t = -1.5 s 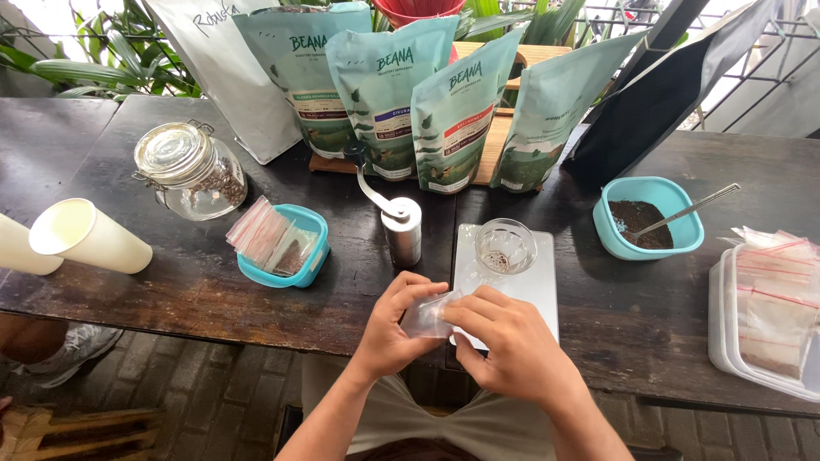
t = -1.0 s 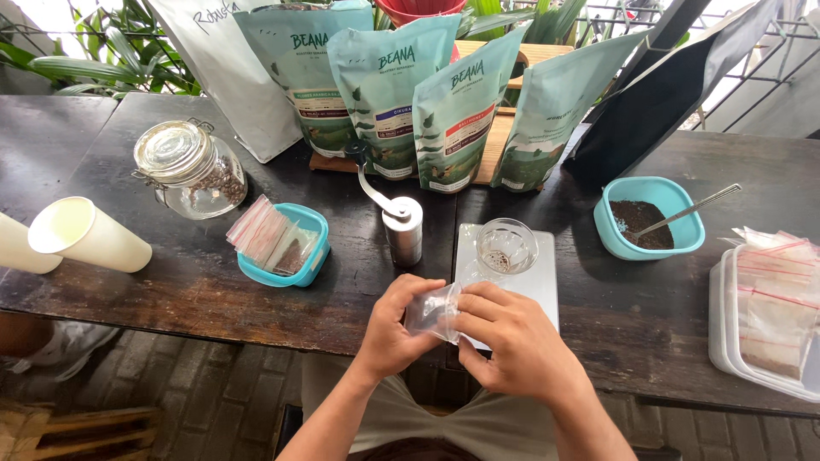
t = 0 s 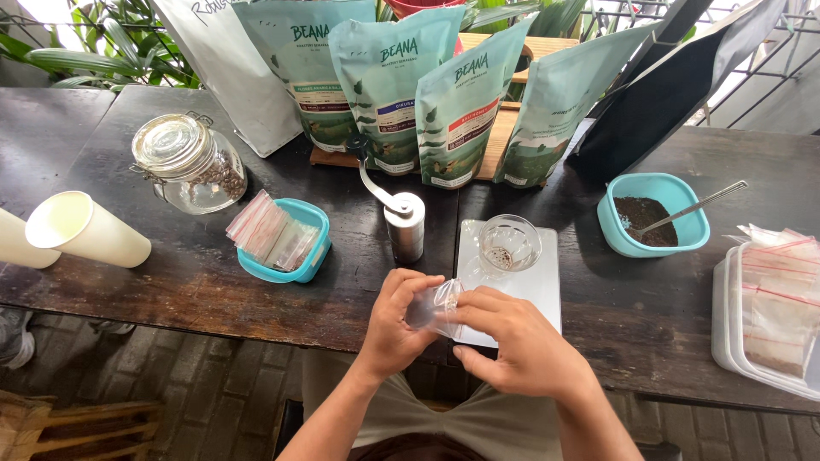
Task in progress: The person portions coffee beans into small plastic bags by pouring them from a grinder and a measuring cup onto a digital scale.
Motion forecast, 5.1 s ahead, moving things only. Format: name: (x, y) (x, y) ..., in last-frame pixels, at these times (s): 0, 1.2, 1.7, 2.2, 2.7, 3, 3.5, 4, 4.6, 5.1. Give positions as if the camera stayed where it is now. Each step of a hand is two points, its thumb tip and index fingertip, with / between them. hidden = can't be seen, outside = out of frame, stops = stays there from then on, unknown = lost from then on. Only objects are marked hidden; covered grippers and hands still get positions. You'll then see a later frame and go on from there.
small clear zip bag: (437, 309) (434, 311) (437, 314) (442, 308) (449, 313) (452, 315) (456, 311) (460, 310) (471, 311) (479, 313)
left hand: (450, 319)/(442, 280) (445, 317)/(438, 291) (457, 323)/(443, 288) (458, 328)/(441, 285) (463, 336)/(448, 287) (464, 337)/(450, 286) (470, 333)/(457, 276) (473, 329)/(461, 273) (490, 354)/(460, 259) (496, 344)/(472, 269)
right hand: (456, 350)/(439, 316) (435, 360)/(439, 324) (430, 349)/(449, 322) (446, 363)/(465, 286) (447, 363)/(471, 280) (446, 351)/(461, 275) (449, 350)/(452, 300) (463, 331)/(458, 312) (477, 329)/(465, 304) (478, 332)/(465, 306)

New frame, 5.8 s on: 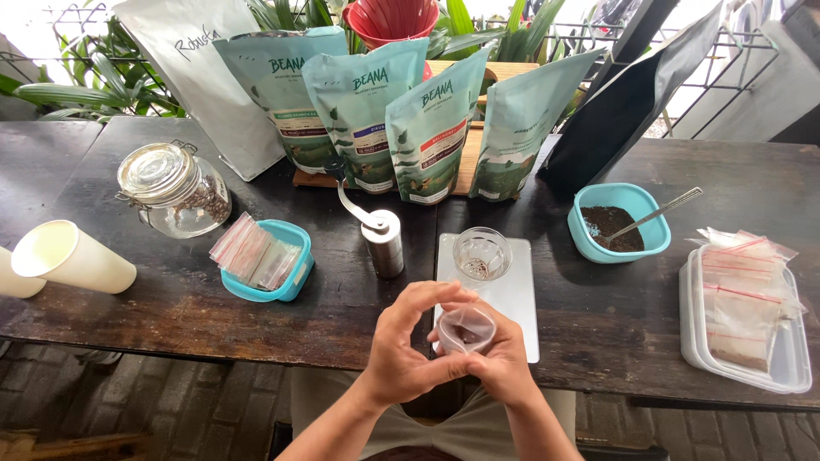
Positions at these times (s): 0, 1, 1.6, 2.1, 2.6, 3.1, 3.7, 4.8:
small clear zip bag: (465, 332) (525, 239) (528, 238) (525, 243) (510, 249) (493, 252) (500, 253) (501, 250)
left hand: (479, 360)/(458, 288) (479, 261)/(478, 218) (490, 283)/(466, 217) (495, 292)/(470, 222) (474, 260)/(479, 234) (475, 258)/(477, 244) stops
right hand: (464, 357)/(445, 315) (556, 256)/(549, 234) (554, 238)/(553, 212) (543, 246)/(555, 210) (520, 253)/(527, 212) (496, 256)/(488, 212) (546, 247)/(585, 185) (539, 257)/(546, 243)

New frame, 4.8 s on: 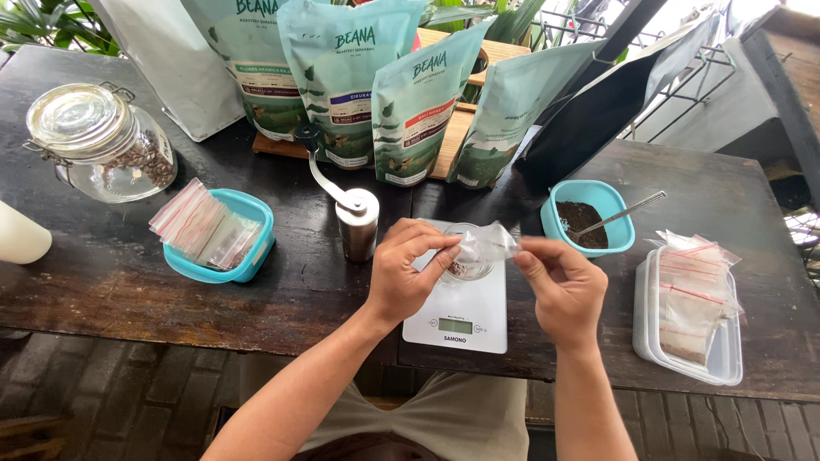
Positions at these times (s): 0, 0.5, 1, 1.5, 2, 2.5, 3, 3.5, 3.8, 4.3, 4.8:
right hand: (520, 253)/(527, 239) (522, 242)/(527, 234) (498, 247)/(511, 236) (484, 250)/(496, 246) (482, 245)/(486, 249) (486, 243)/(490, 248) (488, 248)/(490, 248) (489, 248)/(495, 245) (487, 247)/(490, 253) (491, 252)/(489, 254) (503, 255)/(497, 256)

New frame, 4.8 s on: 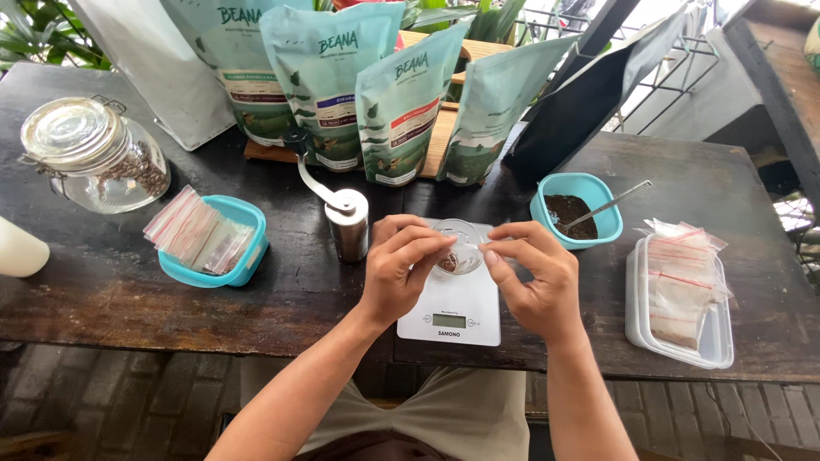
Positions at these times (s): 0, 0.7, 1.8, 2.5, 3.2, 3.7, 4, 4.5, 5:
small clear zip bag: (470, 239) (534, 268) (531, 290) (539, 284) stops
steel coffee grinder body: (348, 233) (348, 233) (348, 233) (348, 233) (348, 233) (348, 233) (343, 230) (341, 259) (351, 253)
grinder crank handle with black knob: (311, 183) (311, 183) (311, 183) (311, 183) (311, 183) (311, 183) (311, 183) (330, 215) (331, 227)
round steel grinder lid: (346, 206) (346, 206) (346, 206) (346, 206) (346, 206) (346, 206) (344, 211) (336, 251) (348, 246)
left hand: (448, 246)/(454, 241) (458, 280)/(453, 270) (542, 401)/(541, 314) (555, 412)/(549, 319) (609, 419)/(602, 365) (346, 315)/(337, 320) (379, 242)/(307, 198) (346, 283)/(342, 238) (364, 273)/(357, 238)
right hand: (487, 248)/(482, 249) (561, 288)/(562, 287) (548, 291)/(542, 279) (566, 282)/(564, 265) (598, 300)/(586, 286) (504, 452)/(429, 354) (362, 234)/(348, 196) (307, 219)/(304, 214) (335, 219)/(301, 201)

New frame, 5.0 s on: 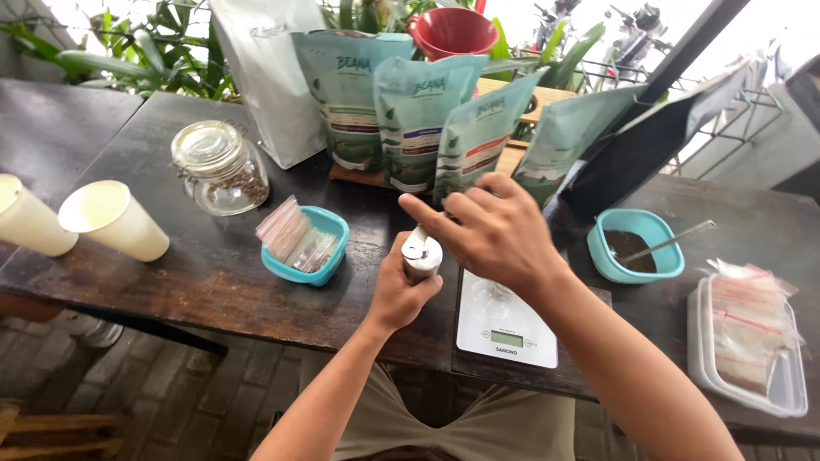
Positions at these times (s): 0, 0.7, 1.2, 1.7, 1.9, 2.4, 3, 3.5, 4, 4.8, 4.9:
grinder crank handle with black knob: (420, 230) (639, 311) (633, 314) (653, 318) (632, 326) stops
round steel grinder lid: (422, 254) (409, 252) (406, 251) (403, 252) (409, 252) (415, 253) (423, 256) (424, 256) (433, 257) (591, 299) (630, 304)
left hand: (433, 280)/(430, 248) (441, 284)/(428, 252) (438, 282)/(418, 242) (441, 284)/(434, 262) (442, 283)/(423, 254) (434, 273)/(414, 243) (441, 286)/(428, 264) (449, 289)/(434, 259) (446, 286)/(434, 259) (447, 285)/(428, 258) (446, 285)/(425, 256)
right hand: (435, 219)/(408, 203) (652, 324)/(656, 309) (648, 322)/(649, 318) (668, 332)/(670, 328) (658, 360)/(658, 351) (400, 258)/(433, 241) (407, 274)/(409, 244) (413, 283)/(417, 243) (431, 278)/(408, 246) (571, 321)/(612, 310) (606, 316)/(641, 322)

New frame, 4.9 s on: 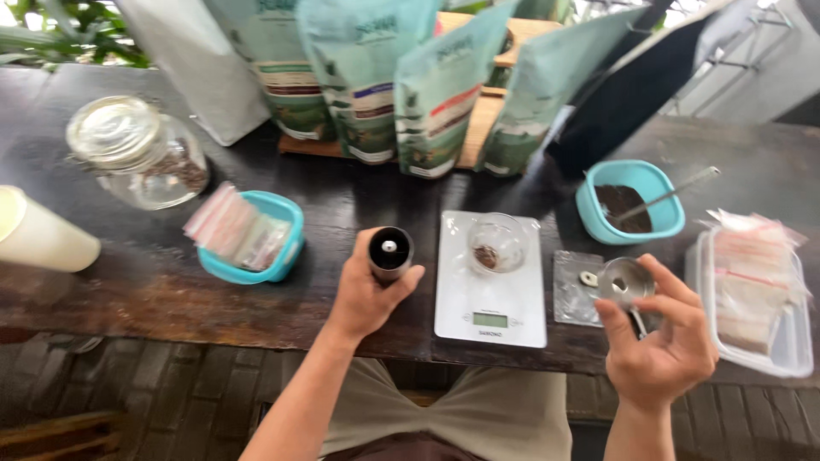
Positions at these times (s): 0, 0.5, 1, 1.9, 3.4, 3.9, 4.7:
steel coffee grinder body: (389, 256) (386, 259) (386, 258) (390, 255) (409, 242) (408, 282) (411, 287)
round steel grinder lid: (624, 283) (588, 261) (571, 249) (567, 247) hidden hidden hidden
small clear glass cup: (495, 245) (495, 245) (495, 245) (497, 244) (509, 226) (513, 233) (514, 231)
left hand: (418, 271)/(392, 240) (417, 269)/(396, 245) (418, 268)/(397, 247) (413, 271)/(392, 230) (436, 253)/(422, 224) (437, 275)/(422, 256) (429, 269)/(425, 253)
right hand: (597, 299)/(637, 303) (571, 268)/(585, 279) (564, 257)/(571, 263) (472, 279)/(517, 200) (476, 246)/(526, 193) (476, 256)/(532, 205) (480, 248)/(537, 203)

